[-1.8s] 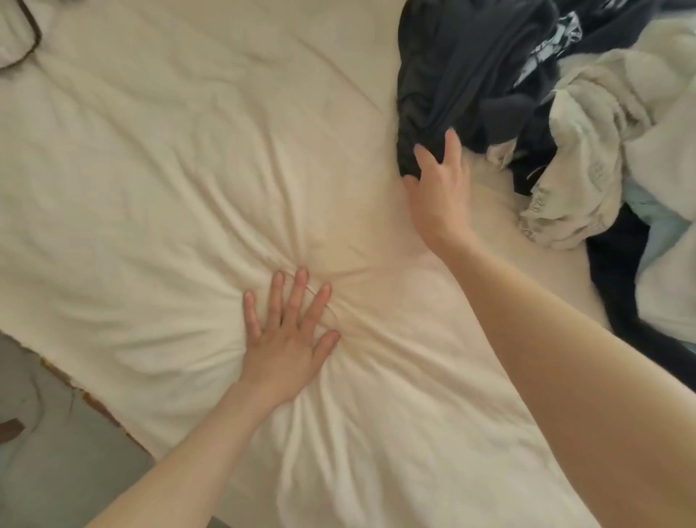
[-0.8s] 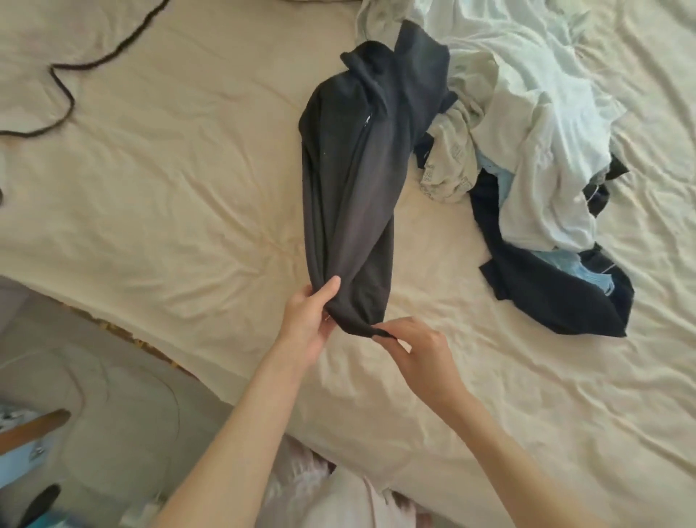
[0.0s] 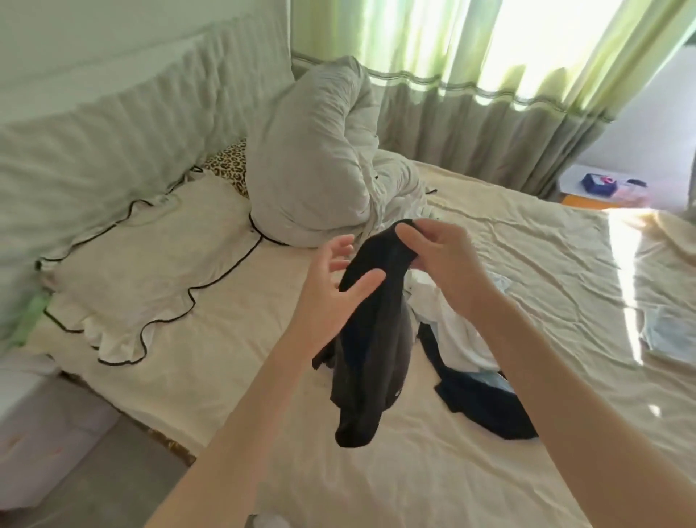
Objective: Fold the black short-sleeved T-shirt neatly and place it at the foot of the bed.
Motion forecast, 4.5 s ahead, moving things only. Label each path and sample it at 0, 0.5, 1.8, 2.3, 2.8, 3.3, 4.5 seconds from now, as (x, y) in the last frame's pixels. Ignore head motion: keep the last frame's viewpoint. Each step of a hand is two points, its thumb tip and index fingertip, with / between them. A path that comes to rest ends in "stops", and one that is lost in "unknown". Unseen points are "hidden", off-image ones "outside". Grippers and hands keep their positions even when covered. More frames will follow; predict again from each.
black short-sleeved T-shirt: (372, 332) (350, 326) (366, 379) (313, 365) (340, 335) (371, 359) (380, 303)
left hand: (387, 266)/(355, 235) (358, 263)/(364, 258) (342, 348)/(327, 344) (313, 252)/(308, 264) (289, 266)/(269, 243) (382, 298)/(366, 281) (346, 220)/(349, 212)
right hand: (398, 224)/(391, 243) (399, 261)/(389, 247) (311, 297)/(331, 307) (334, 390)/(362, 338) (381, 264)/(368, 276) (387, 240)/(377, 252) (452, 187)/(441, 180)

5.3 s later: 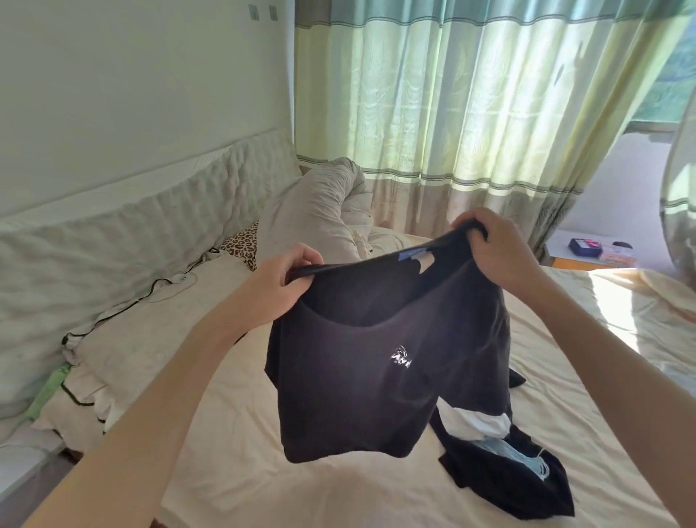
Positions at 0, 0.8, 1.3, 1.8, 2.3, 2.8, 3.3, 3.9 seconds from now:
black short-sleeved T-shirt: (378, 359) (382, 391) (386, 413) (368, 504) outside outside outside (354, 506)
left hand: (309, 274)/(323, 269) (316, 279)/(308, 275) (295, 303)/(300, 301) (249, 414)/(247, 421) outside outside (243, 445)/(237, 444) (292, 386)/(284, 388)
right hand: (474, 228)/(451, 226) (488, 261)/(479, 253) (468, 301)/(477, 312) (470, 423)/(481, 433) outside outside (401, 416)/(432, 431) (377, 384)/(392, 385)

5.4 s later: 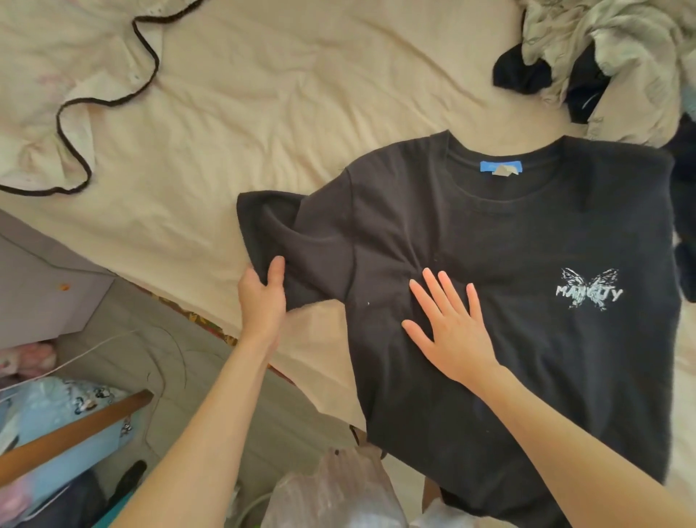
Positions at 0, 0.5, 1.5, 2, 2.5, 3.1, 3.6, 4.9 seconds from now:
black short-sleeved T-shirt: (511, 332) (505, 335) (492, 344) (499, 343) (499, 343) (626, 378) (599, 351) (566, 340)
left hand: (276, 254)/(272, 251) (219, 237)/(223, 242) (200, 217)/(200, 216) (374, 365)/(373, 324) (553, 378)/(540, 335) (536, 372)/(528, 335) outside (647, 361)/(642, 321)
right hand: (407, 319)/(413, 276) (380, 306)/(401, 267) (238, 327)/(236, 287) (499, 368)/(496, 333) (687, 301)/(641, 303) outside outside outside/(679, 376)

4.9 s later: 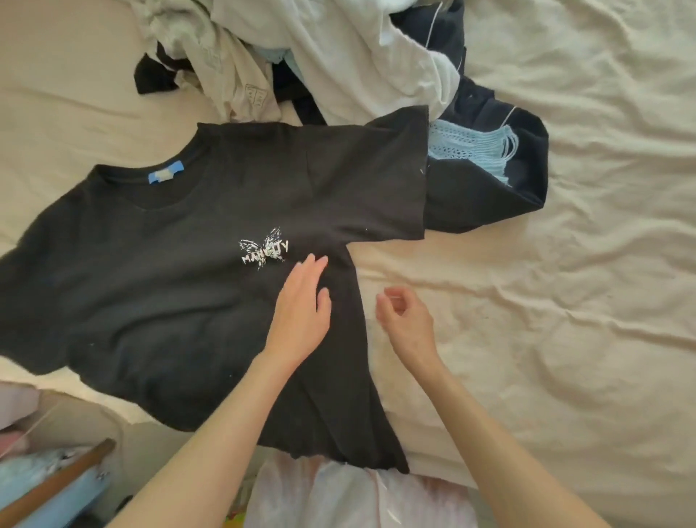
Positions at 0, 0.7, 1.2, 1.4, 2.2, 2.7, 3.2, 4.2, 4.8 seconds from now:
black short-sleeved T-shirt: (212, 305) (211, 347) (224, 341) (221, 347) (217, 357) (193, 431) (153, 526) (180, 488) (183, 479)
left hand: (323, 289)/(321, 254) (134, 409)/(111, 393) (209, 430)/(202, 412) (223, 476)/(219, 466) outside outside outside outside outside
right hand: (381, 290)/(384, 286) (359, 399)/(367, 381) (385, 434)/(383, 432) (406, 449)/(413, 440) (385, 451)/(377, 450) (423, 522)/(424, 490) outside outside outside/(461, 526)

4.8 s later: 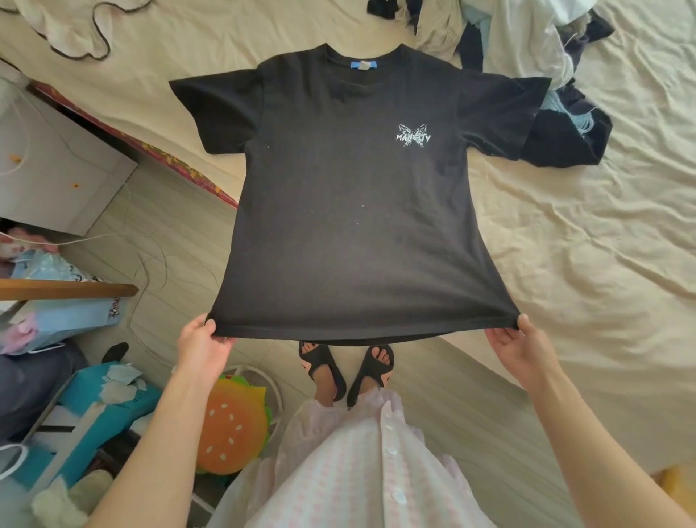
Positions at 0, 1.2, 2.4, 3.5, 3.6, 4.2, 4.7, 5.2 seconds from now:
black short-sleeved T-shirt: (359, 194) (362, 190) (356, 161) (356, 146) (357, 152) (367, 162) (367, 162) (374, 143)
left hand: (212, 323)/(215, 308) (221, 286)/(221, 285) (208, 124)/(187, 118) (266, 144)/(259, 144) (269, 147)/(266, 151) (275, 152)/(272, 132) (361, 171)/(361, 148) (393, 147)/(393, 150)
right hand: (514, 318)/(501, 312) (525, 310)/(512, 311) (269, 151)/(269, 129) (291, 77)/(305, 73) (278, 74)/(293, 79) (293, 129)/(289, 110) (488, 154)/(494, 155) (507, 103)/(508, 103)

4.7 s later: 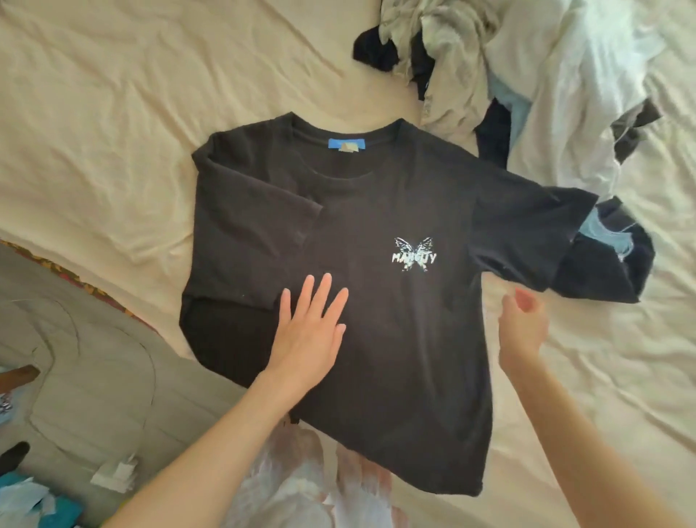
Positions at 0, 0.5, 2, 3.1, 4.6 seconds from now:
black short-sleeved T-shirt: (348, 299) (361, 291) (347, 289) (341, 289) (342, 428)
left hand: (341, 319)/(340, 281) (386, 281)/(383, 272) (382, 278)/(384, 249) (230, 419)/(228, 414) outside
right hand: (511, 298)/(516, 291) (542, 238)/(542, 236) (421, 317)/(420, 283) (451, 415)/(470, 391) outside

